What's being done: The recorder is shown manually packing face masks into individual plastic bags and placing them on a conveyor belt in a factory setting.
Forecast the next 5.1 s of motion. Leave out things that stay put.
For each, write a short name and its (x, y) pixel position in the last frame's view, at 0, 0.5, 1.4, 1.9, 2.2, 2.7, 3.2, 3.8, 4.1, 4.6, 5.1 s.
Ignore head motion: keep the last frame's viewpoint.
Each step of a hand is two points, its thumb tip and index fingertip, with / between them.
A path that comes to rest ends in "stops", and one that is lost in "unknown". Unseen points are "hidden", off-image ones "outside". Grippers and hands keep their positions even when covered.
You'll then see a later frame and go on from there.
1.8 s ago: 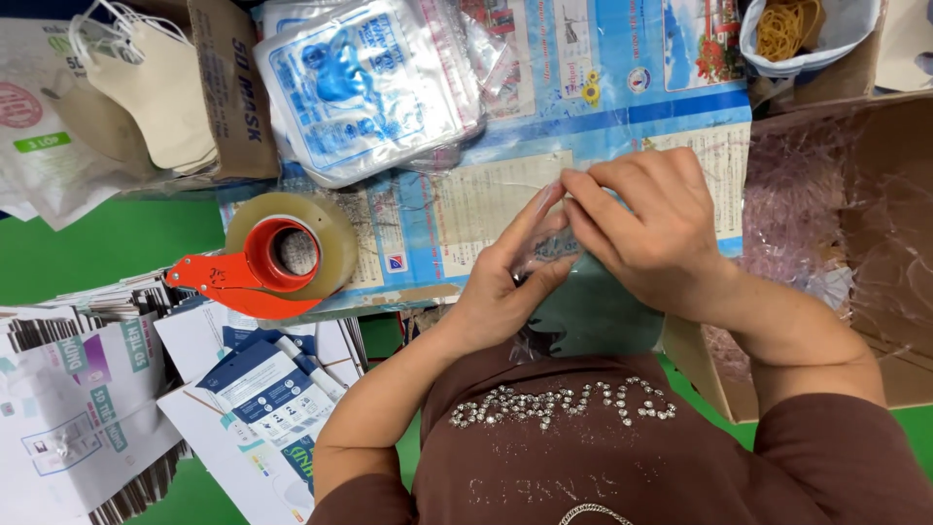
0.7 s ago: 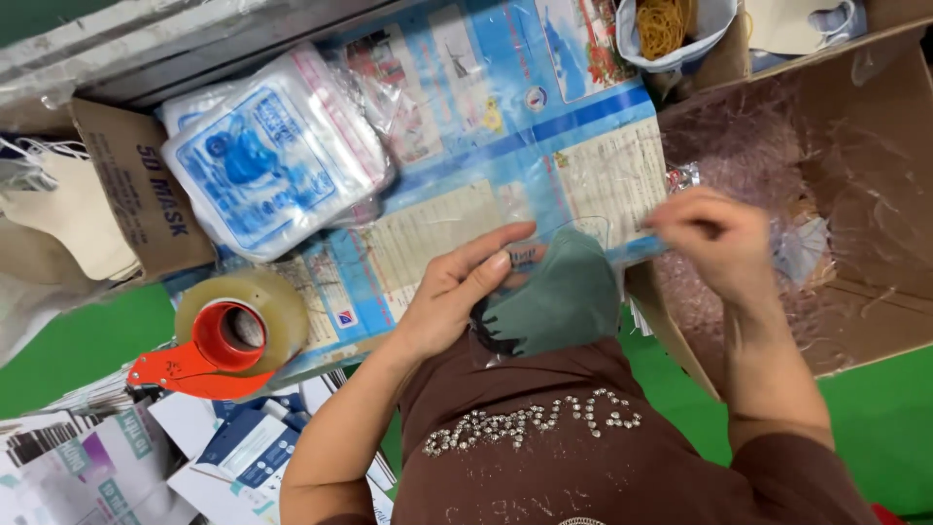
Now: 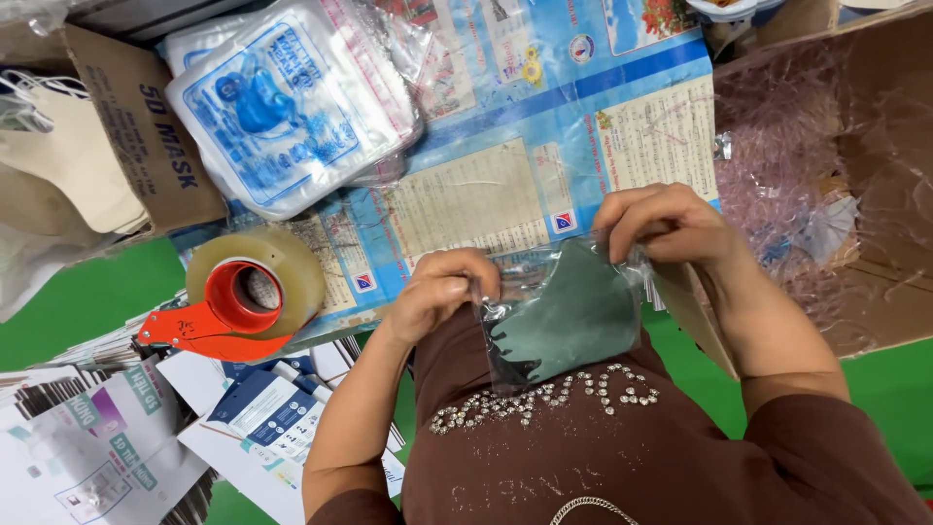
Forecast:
clear bag of green masks: (563, 314) (293, 63) hidden hidden hidden hidden hidden hidden hidden hidden hidden
stack of green face masks with black ear loops: hidden hidden hidden outside (495, 112) (586, 215) (510, 203) (502, 182) (512, 222) (536, 238) (546, 275)
left hand: (470, 284)/(487, 289) (263, 154)/(238, 165) (543, 188)/(548, 176) (511, 176)/(492, 120) (466, 136)/(454, 99) (459, 240)/(451, 146) (510, 211)/(504, 161) (459, 229)/(489, 205) (496, 235)/(496, 184) (512, 243)/(524, 205) (511, 260)/(548, 234)
right hand: (648, 267)/(622, 258) (728, 158)/(737, 131) unknown

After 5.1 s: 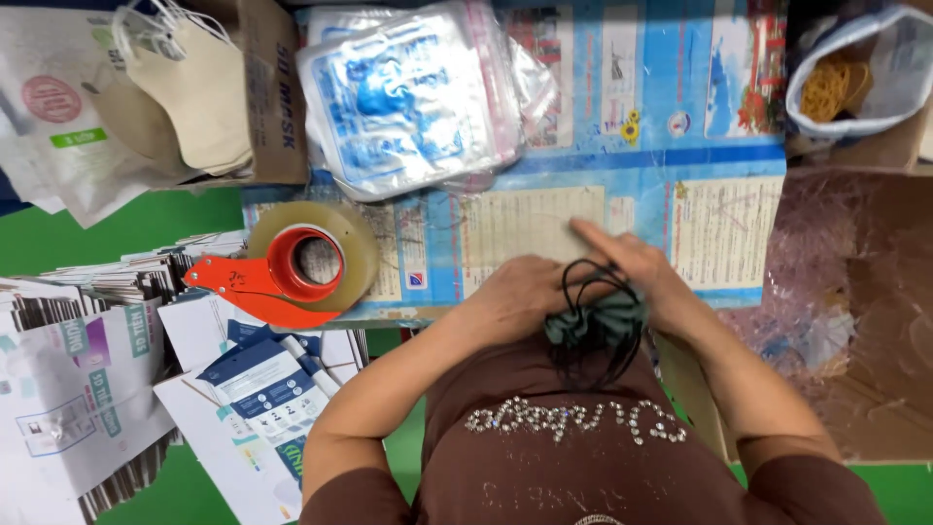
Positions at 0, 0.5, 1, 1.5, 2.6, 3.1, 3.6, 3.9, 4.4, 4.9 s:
stack of green face masks with black ear loops: (595, 318) (594, 53) (548, 93) (588, 205) (567, 229) (592, 299) (594, 289) (622, 291) (622, 350) (609, 279)
clear plastic bag: hidden (409, 98) (391, 98) (504, 222) (567, 223) (591, 287) (597, 274) (623, 278) (622, 342) (606, 273)
left hand: (564, 296)/(610, 281) (443, 108)/(431, 87) (452, 108)/(444, 94) (510, 226)/(482, 161) (561, 239)/(547, 222) (574, 256)/(580, 168) (573, 252)/(589, 204) (595, 256)/(616, 219) (517, 286)/(528, 299) (539, 263)/(527, 252)
right hand: (601, 283)/(579, 224) (557, 103)/(554, 77) (525, 140)/(533, 93) (550, 236)/(555, 193) (653, 247)/(667, 242) (599, 182)/(604, 153) (839, 277)/(825, 281) (748, 287)/(760, 260) (699, 283)/(685, 282) (674, 219)/(684, 187)

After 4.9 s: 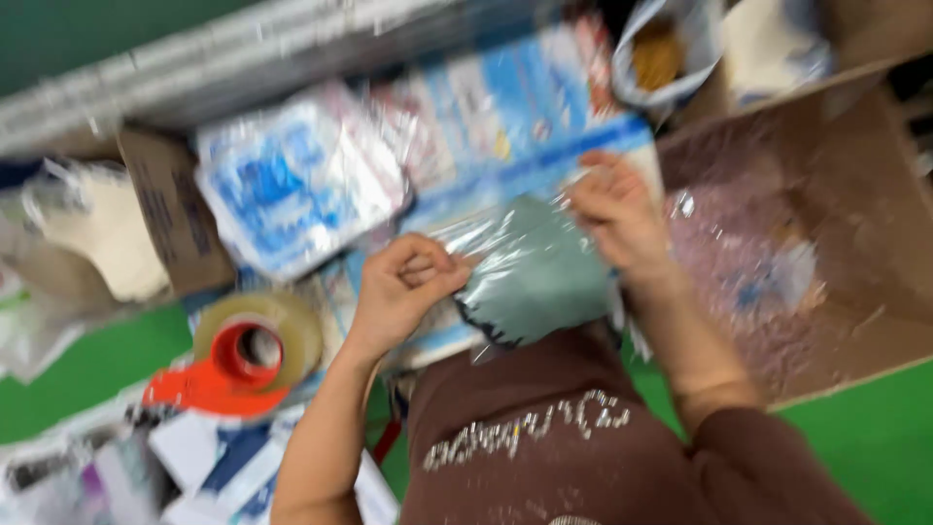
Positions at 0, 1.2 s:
left hand: (459, 279)/(445, 272) (538, 217)/(541, 204)
right hand: (578, 202)/(578, 171) (547, 184)/(547, 167)

